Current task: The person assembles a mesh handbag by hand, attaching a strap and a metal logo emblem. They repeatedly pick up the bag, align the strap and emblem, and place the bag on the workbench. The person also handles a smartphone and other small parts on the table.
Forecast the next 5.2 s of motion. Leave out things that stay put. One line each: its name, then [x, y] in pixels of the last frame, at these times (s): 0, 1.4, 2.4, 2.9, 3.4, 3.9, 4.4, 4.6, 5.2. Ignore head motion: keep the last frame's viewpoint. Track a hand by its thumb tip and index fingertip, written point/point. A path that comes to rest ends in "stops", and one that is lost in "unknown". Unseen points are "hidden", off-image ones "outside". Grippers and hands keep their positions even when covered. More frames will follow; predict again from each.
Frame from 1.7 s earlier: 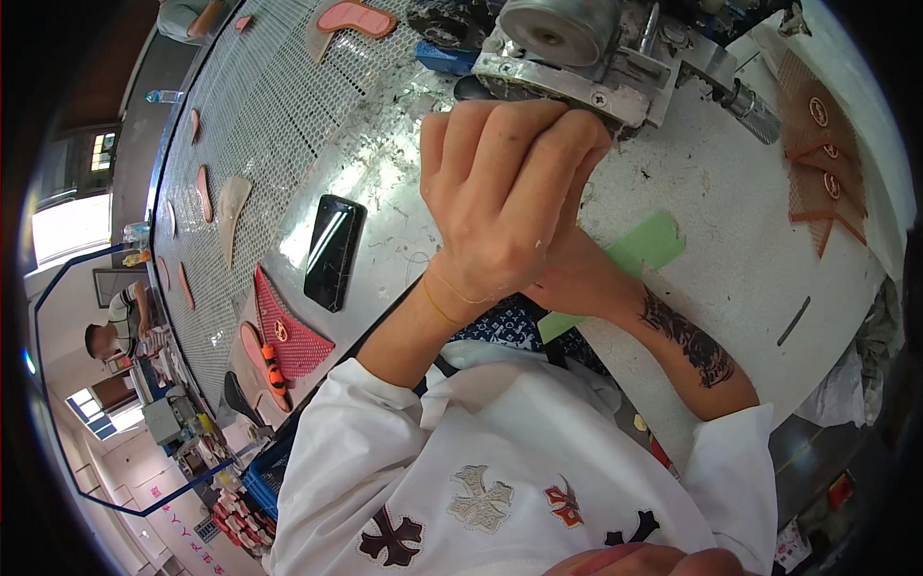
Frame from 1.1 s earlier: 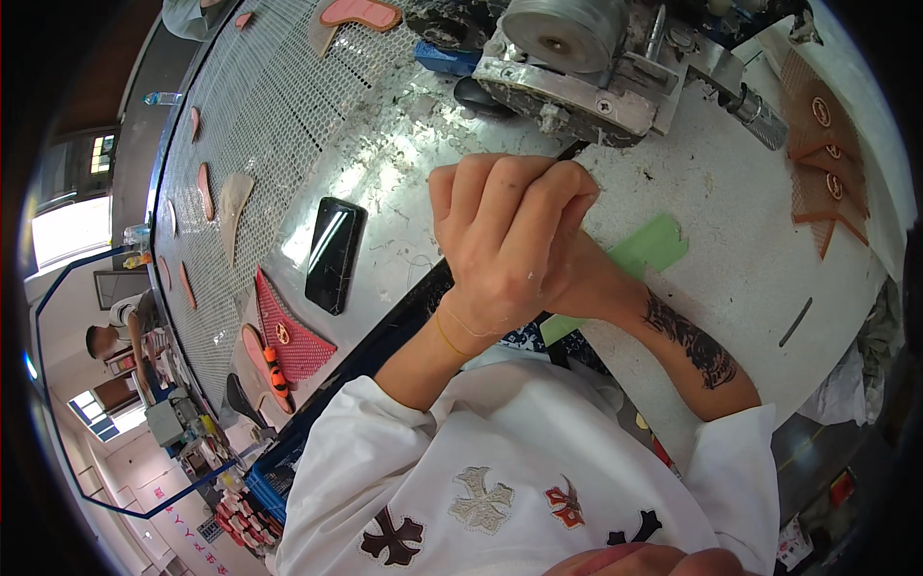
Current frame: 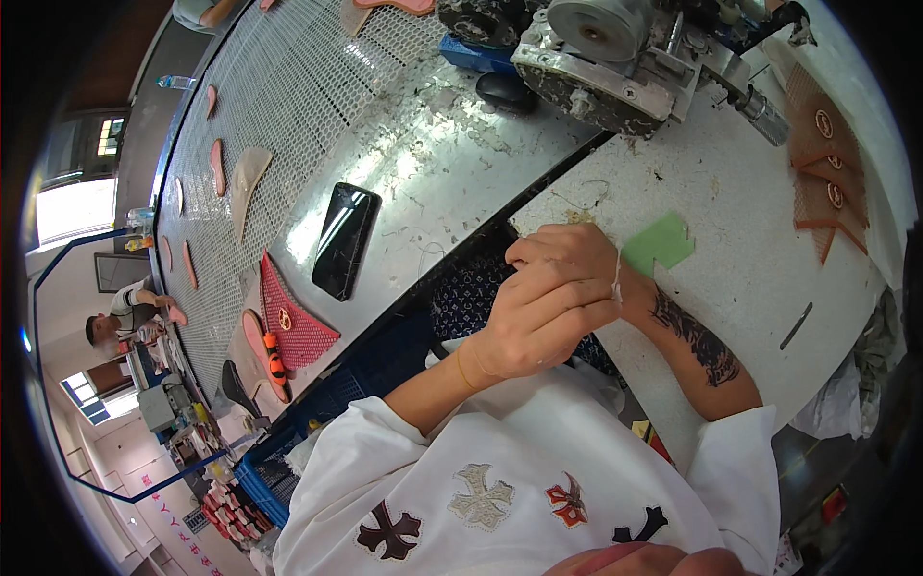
tan mesh upper with gold emblem: [248, 184] [248, 184] [248, 184] [248, 184] [248, 184] [248, 184] [248, 184] [248, 184] [274, 123]
left hand: [589, 324]/[609, 304] [519, 233]/[505, 183] [508, 260]/[533, 237] [359, 220]/[428, 143] [349, 206]/[441, 111] [371, 197]/[450, 116] [398, 203]/[472, 126] [376, 219]/[434, 139] [311, 116]/[296, 110]
right hand: [522, 284]/[529, 268] [572, 225]/[555, 181] [557, 243]/[552, 222] [582, 217]/[584, 210] [558, 300]/[514, 267] [559, 285]/[532, 259] [562, 270]/[537, 252] [557, 255]/[546, 250] [462, 237]/[425, 188]

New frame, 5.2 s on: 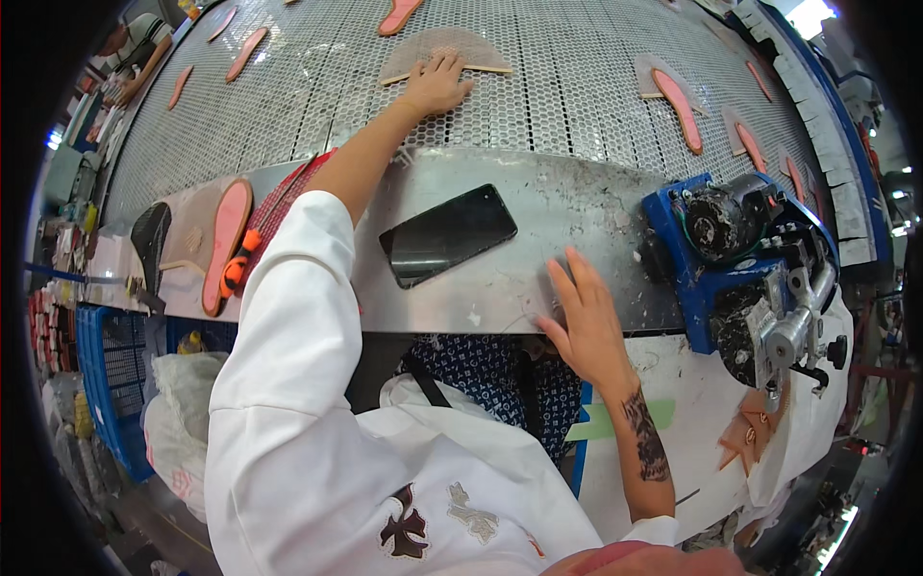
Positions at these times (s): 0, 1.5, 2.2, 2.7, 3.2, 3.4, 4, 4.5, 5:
tan mesh upper with gold emblem: [444, 52] hidden [544, 69] stops
tan mesh upper with gold emblem: [761, 410] [761, 410] [775, 403] [778, 448] [709, 433] [700, 446] [718, 430] [690, 369] [670, 367]
pink insole with brown rim: [399, 14] [466, 69] [555, 100] stops
left hand: [469, 81]/[459, 60] [436, 74]/[444, 63] [575, 235]/[614, 215] [634, 419]/[677, 410] [677, 428]/[681, 424] [702, 423]/[693, 434] [729, 400]/[727, 424] [669, 373]/[683, 374] [660, 416]/[674, 436]
right hand: [542, 319]/[555, 264] [526, 284]/[542, 277] [737, 395]/[743, 398] [786, 473]/[785, 472] [720, 447]/[735, 429] [701, 479]/[690, 463] [743, 478]/[723, 470] [731, 410]/[710, 412] [739, 435]/[705, 448]

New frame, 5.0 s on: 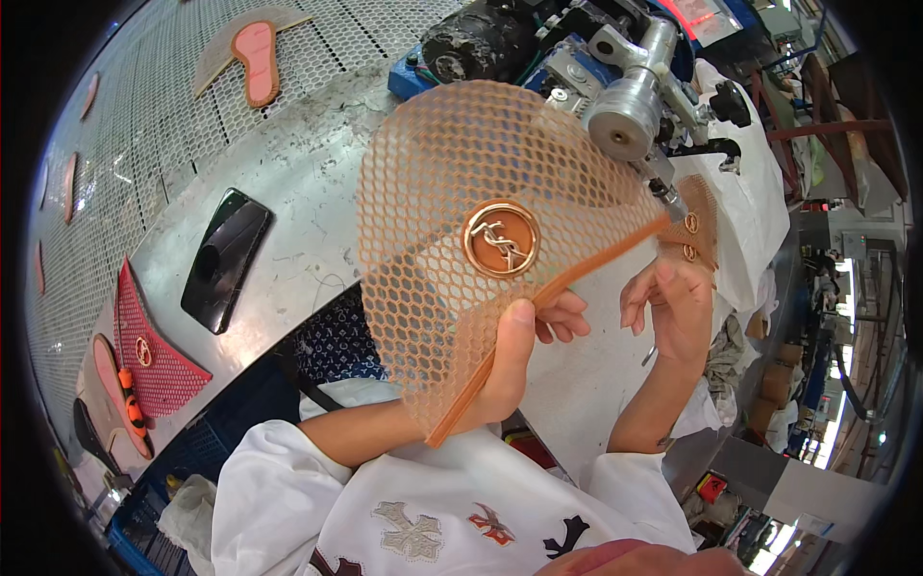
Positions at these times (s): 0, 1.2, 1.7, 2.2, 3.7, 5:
tan mesh upper with gold emblem: [490, 238] [122, 135] [185, 68] stops
tan mesh upper with gold emblem: [692, 217] [692, 217] hidden hidden [690, 245] [709, 313]
pink insole with brown rim: [69, 187] [69, 187] [69, 187] [76, 177] [183, 90] [183, 90]
left hand: [522, 300]/[573, 305] [174, 126]/[155, 108] [93, 184]/[70, 205] [84, 164]/[64, 183] [211, 181]/[196, 105] [549, 349]/[572, 280]
right hand: [663, 261]/[630, 294] [350, 246]/[343, 192] [351, 305]/[329, 219] [350, 313]/[340, 218] [654, 243]/[674, 230] [681, 285]/[711, 282]

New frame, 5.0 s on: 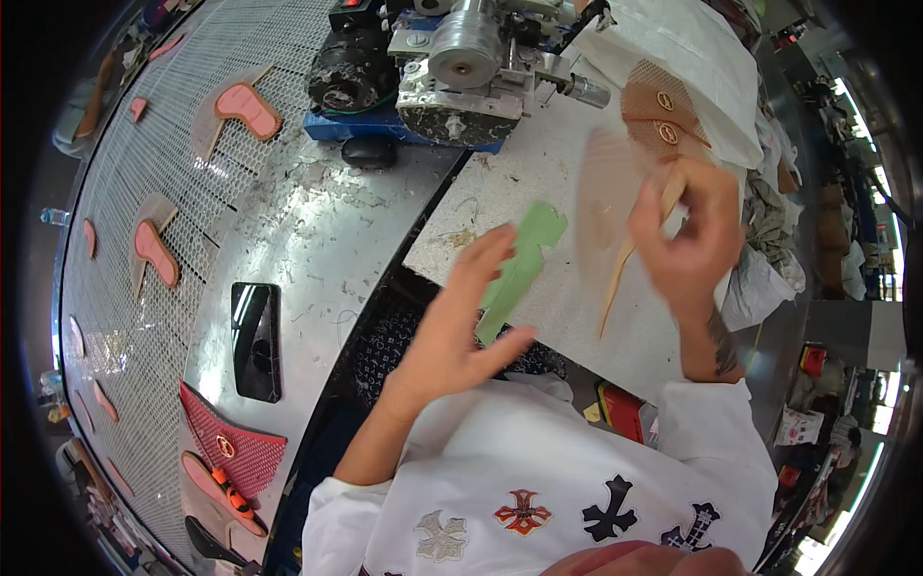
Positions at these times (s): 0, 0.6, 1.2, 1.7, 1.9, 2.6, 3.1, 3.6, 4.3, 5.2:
tan mesh upper with gold emblem: [627, 223] [539, 254] [499, 217] [413, 237] [455, 228] [165, 282] [105, 381] [138, 327] [140, 316] [140, 316]
pink insole with brown rim: [105, 400] [105, 400] [105, 400] [105, 400] [105, 400] [105, 400] [105, 400] [105, 400] [105, 400] [105, 368]
left hand: [525, 312]/[516, 238] [520, 217]/[582, 241] [483, 171]/[548, 197] [456, 275]/[500, 269] [511, 258]/[558, 274] [189, 263]/[185, 223] [112, 381]/[91, 374] [157, 325]/[138, 316] [122, 373]/[120, 405] [122, 393]/[118, 396]
right hand: [631, 190]/[659, 173] [648, 230]/[629, 215] [621, 166]/[601, 186] [552, 169]/[551, 189] [620, 156]/[611, 178] [531, 217]/[525, 228] [421, 262]/[413, 257] [348, 334]/[299, 298] [361, 328]/[333, 285] [339, 343]/[307, 305]

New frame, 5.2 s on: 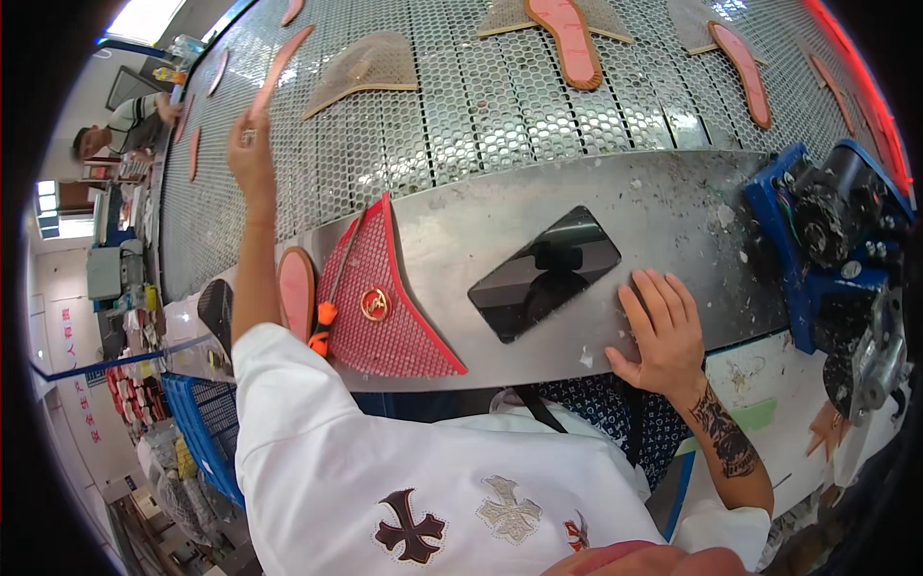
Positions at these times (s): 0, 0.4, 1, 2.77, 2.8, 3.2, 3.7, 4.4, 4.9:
tan mesh upper with gold emblem: [829, 425] [829, 425] [848, 399] [810, 467] [809, 465] [808, 409] [790, 458] [808, 429] [777, 406]
pink insole with brown rim: [278, 75] [371, 77] [512, 102] stops
left hand: [267, 114]/[255, 111] [362, 128]/[335, 121] [555, 196]/[566, 104] [826, 435]/[812, 463] [827, 432]/[814, 461] [808, 376]/[804, 385] [778, 453]/[780, 447] [819, 400]/[802, 419] [750, 443]/[743, 456]
right hand: [611, 344]/[625, 290] [632, 350]/[645, 309] [825, 382]/[838, 396] [797, 494]/[790, 481] [798, 494]/[790, 481] [809, 440]/[796, 435] [782, 497]/[777, 484] [787, 479]/[781, 465] [819, 444]/[801, 443]

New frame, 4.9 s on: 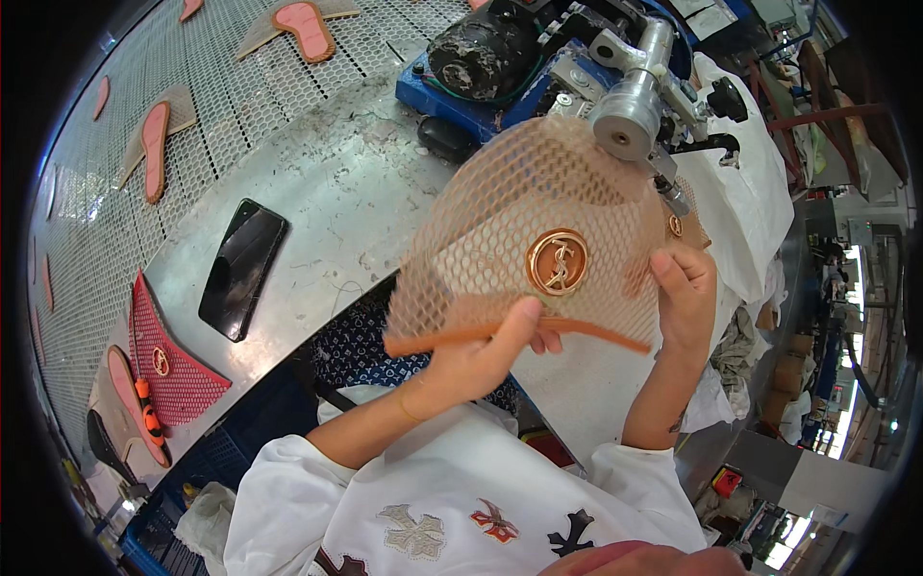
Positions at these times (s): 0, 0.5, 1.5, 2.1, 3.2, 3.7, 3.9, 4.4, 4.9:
tan mesh upper with gold emblem: [534, 245] [489, 219] [483, 252] [64, 211] [100, 198] stops
pink insole with brown rim: [46, 282] [46, 282] [46, 282] [46, 282] [46, 282] [46, 268] [47, 263] [47, 251] hidden
left hand: [528, 302]/[553, 324] [503, 268]/[547, 327] [447, 296]/[447, 240] [77, 224]/[55, 214] [75, 281]/[64, 294] [55, 288]/[47, 310] [52, 285]/[44, 305] [49, 297]/[53, 302] [93, 242]/[87, 262]
right hand: [653, 254]/[634, 271] [661, 281]/[632, 295] [666, 277]/[558, 213] [475, 284]/[436, 298] [317, 312]/[298, 266] [322, 330]/[323, 267] [320, 340]/[323, 276] [288, 341]/[289, 278] [280, 321]/[258, 271]

